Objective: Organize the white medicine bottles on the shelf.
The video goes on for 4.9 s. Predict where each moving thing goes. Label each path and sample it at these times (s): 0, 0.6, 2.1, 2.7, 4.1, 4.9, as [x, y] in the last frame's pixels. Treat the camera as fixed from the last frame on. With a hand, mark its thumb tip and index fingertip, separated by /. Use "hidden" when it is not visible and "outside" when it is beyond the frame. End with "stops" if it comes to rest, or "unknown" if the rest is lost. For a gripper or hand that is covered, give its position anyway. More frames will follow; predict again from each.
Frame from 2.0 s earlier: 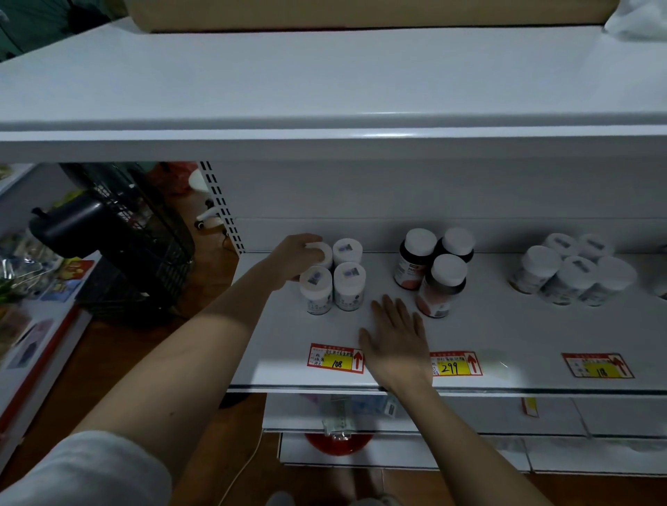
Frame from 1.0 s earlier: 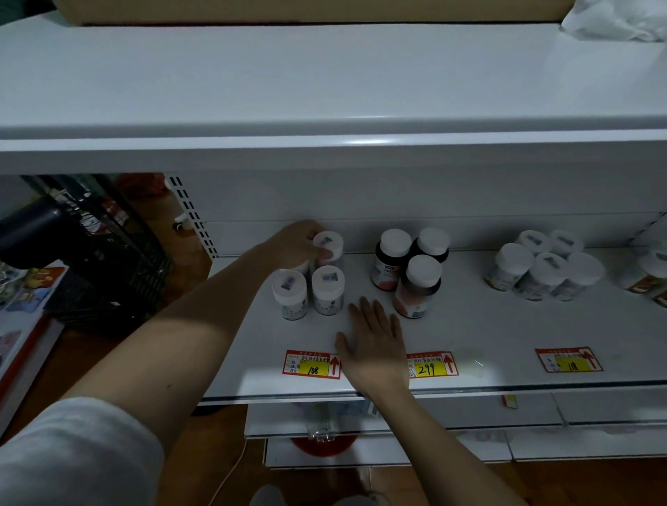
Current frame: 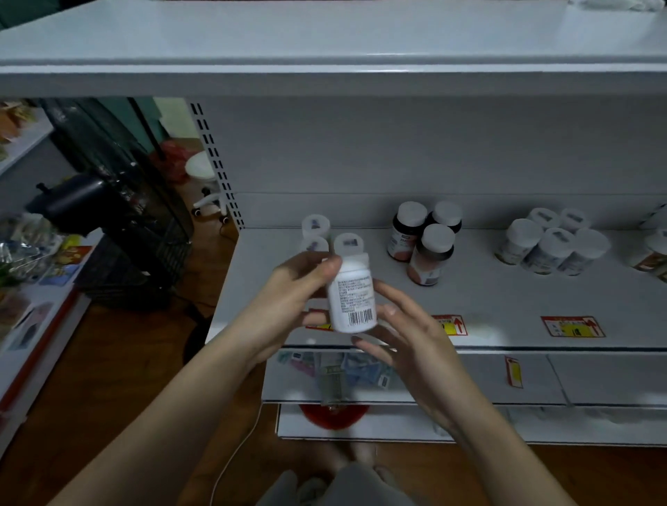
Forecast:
small white medicine bottle: [351, 293] [353, 298] [367, 281] [367, 284] [379, 289] [381, 287]
left hand: [336, 262]/[344, 261] [346, 293]/[343, 278] [364, 279]/[361, 265] [357, 278]/[356, 261] [361, 334]/[364, 260] [364, 246]/[368, 274]
right hand: [380, 307]/[367, 283] [363, 324]/[373, 285] [392, 294]/[391, 265] [386, 300]/[388, 268] [385, 332]/[391, 267] [410, 244]/[377, 274]

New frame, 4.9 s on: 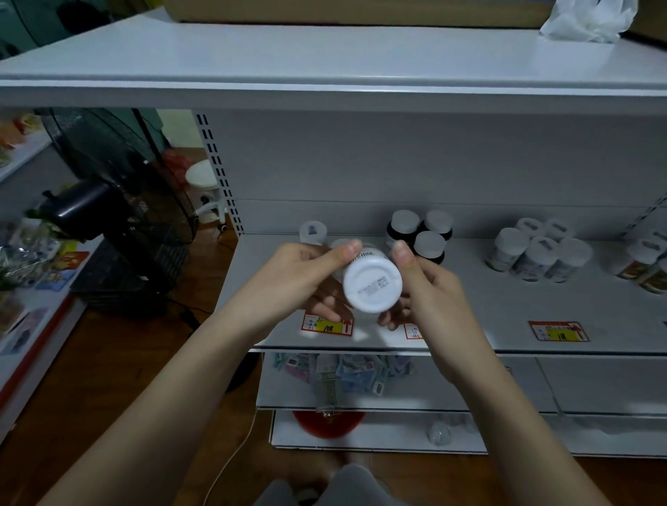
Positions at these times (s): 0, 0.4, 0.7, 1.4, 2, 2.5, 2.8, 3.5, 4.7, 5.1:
small white medicine bottle: [371, 282] [372, 280] [362, 265] [354, 264] [339, 200] [344, 228] stops
small white medicine bottle: [346, 246] [346, 246] [346, 246] [346, 246] [346, 246] [346, 246] [346, 246] [355, 245] [316, 302] [293, 299]
left hand: [357, 247]/[362, 274] [357, 245]/[364, 277] [353, 268]/[347, 238] [354, 276]/[357, 230] [343, 199]/[332, 185] [345, 235]/[346, 223] [346, 225]/[344, 210] [354, 247]/[349, 221] [325, 299]/[320, 274] [311, 276]/[312, 263]
right hand: [399, 245]/[370, 274] [394, 240]/[370, 275] [378, 268]/[381, 229] [364, 290]/[369, 240] [353, 291]/[362, 269] [351, 292]/[360, 268] [352, 291]/[361, 266] [370, 283]/[370, 265] [339, 321]/[353, 284] [333, 311]/[328, 282]

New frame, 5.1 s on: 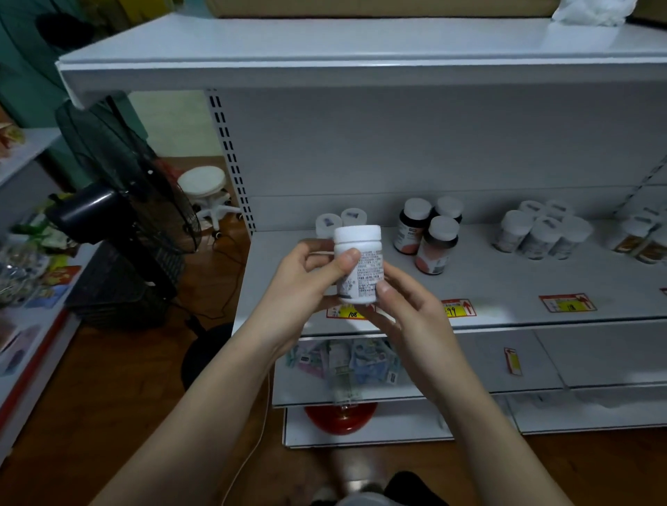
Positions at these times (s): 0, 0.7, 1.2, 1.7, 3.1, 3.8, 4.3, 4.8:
small white medicine bottle: [359, 264] [405, 249] [449, 251] [452, 251] [417, 229] [429, 234] [423, 242] [423, 254]
left hand: [355, 252]/[349, 244] [398, 239]/[390, 239] [450, 246]/[441, 243] [465, 245]/[448, 240] [404, 251]/[400, 187] [421, 199]/[420, 244] [431, 250]/[399, 197] [438, 266]/[429, 218]
right hand: [376, 285]/[366, 260] [426, 274]/[424, 241] [483, 273]/[469, 245] [483, 264]/[481, 232] [434, 255]/[445, 194] [461, 192]/[434, 240] [447, 252]/[443, 212] [439, 284]/[435, 235]

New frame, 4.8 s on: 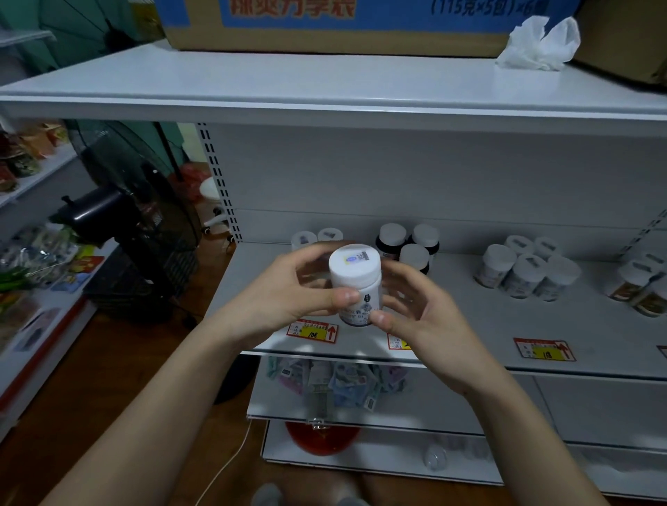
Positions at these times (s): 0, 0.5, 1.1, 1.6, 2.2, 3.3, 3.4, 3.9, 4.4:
small white medicine bottle: [355, 284] [330, 296] [330, 267] stops
dark bottle with pink label and white cap: [414, 260] [414, 260] [414, 260] [414, 260] [414, 260] [421, 267] [421, 268] [423, 276] [438, 285]
left hand: [355, 299]/[361, 249] [338, 303]/[332, 277] [333, 269]/[328, 247] [342, 228]/[335, 213] [344, 230]/[344, 215] [421, 276]/[426, 255] [420, 277]/[425, 259] [426, 266]/[409, 249] [436, 254]/[419, 266]
right hand: [370, 316]/[370, 266] [365, 315]/[358, 304] [345, 316]/[341, 299] [346, 316]/[341, 305] [343, 316]/[341, 298] [446, 315]/[449, 296] [449, 318]/[450, 298] [458, 300]/[453, 298] [455, 304]/[442, 282]

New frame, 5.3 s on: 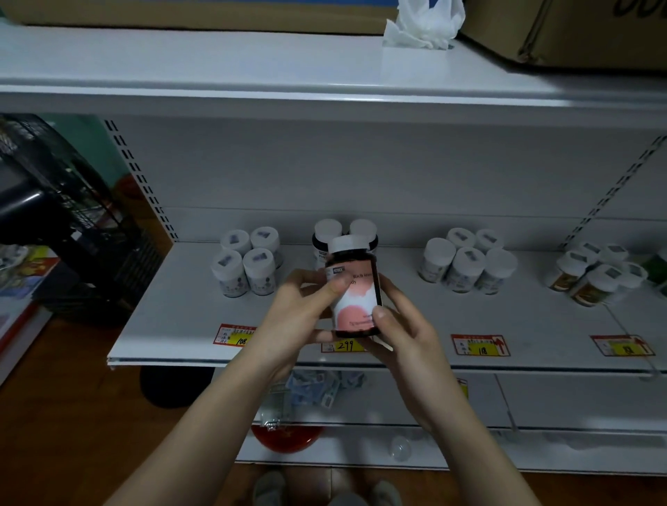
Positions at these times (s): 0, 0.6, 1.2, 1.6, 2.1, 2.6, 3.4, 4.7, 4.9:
dark bottle with pink label and white cap: [353, 286] [349, 282] [341, 278] [333, 283] [327, 285] [336, 282] [325, 270] [332, 266] [326, 276]
left hand: [349, 276]/[337, 277] [337, 267]/[335, 272] [333, 268]/[332, 273] [336, 267]/[334, 275] [341, 288]/[329, 261] [332, 330]/[341, 253] [329, 224]/[319, 296] [345, 291]/[338, 244] [335, 297]/[323, 257]
right hand: [373, 311]/[369, 276] [366, 305]/[358, 276] [360, 295]/[358, 269] [340, 307]/[357, 272] [329, 307]/[344, 266] [342, 331]/[360, 268] [353, 230]/[333, 282] [348, 296]/[353, 241] [360, 298]/[367, 267]

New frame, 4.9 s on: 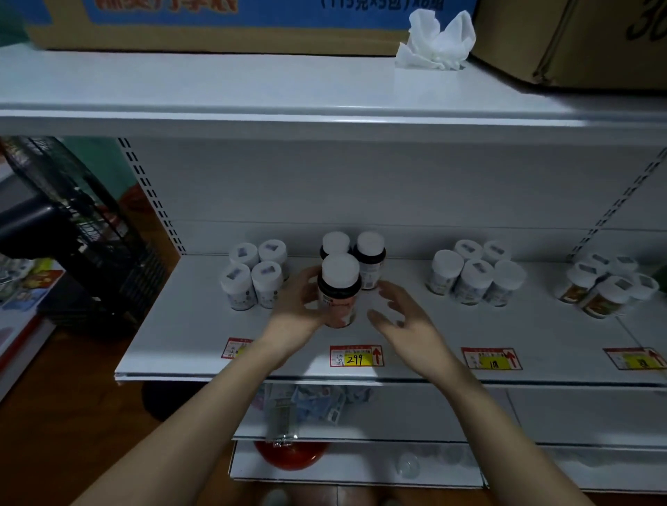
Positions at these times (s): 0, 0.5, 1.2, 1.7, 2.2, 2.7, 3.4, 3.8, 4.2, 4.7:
dark bottle with pink label and white cap: [339, 290] [354, 282] [353, 266] [353, 266] [353, 266] [353, 266] [353, 266] [353, 266] hidden hidden
dark bottle with pink label and white cap: [335, 244] [335, 244] [335, 244] [338, 247] [321, 240] [320, 268] [343, 315] [308, 313] [286, 301] [377, 273]
left hand: [345, 310]/[332, 270] [358, 296]/[343, 280] [322, 245]/[312, 234] [337, 252]/[333, 236] [322, 239]/[317, 227] [313, 242]/[311, 240] [358, 310]/[352, 288] [329, 306]/[318, 295] [324, 293]/[328, 274] [376, 257]/[382, 266]
right hand: [369, 311]/[376, 280] [378, 323]/[383, 295] [378, 321]/[384, 295] [378, 320]/[383, 295] [392, 298]/[390, 291] [372, 303]/[362, 280] [360, 340]/[373, 304] [348, 321]/[336, 300] [311, 334]/[347, 286] [366, 311]/[392, 270]

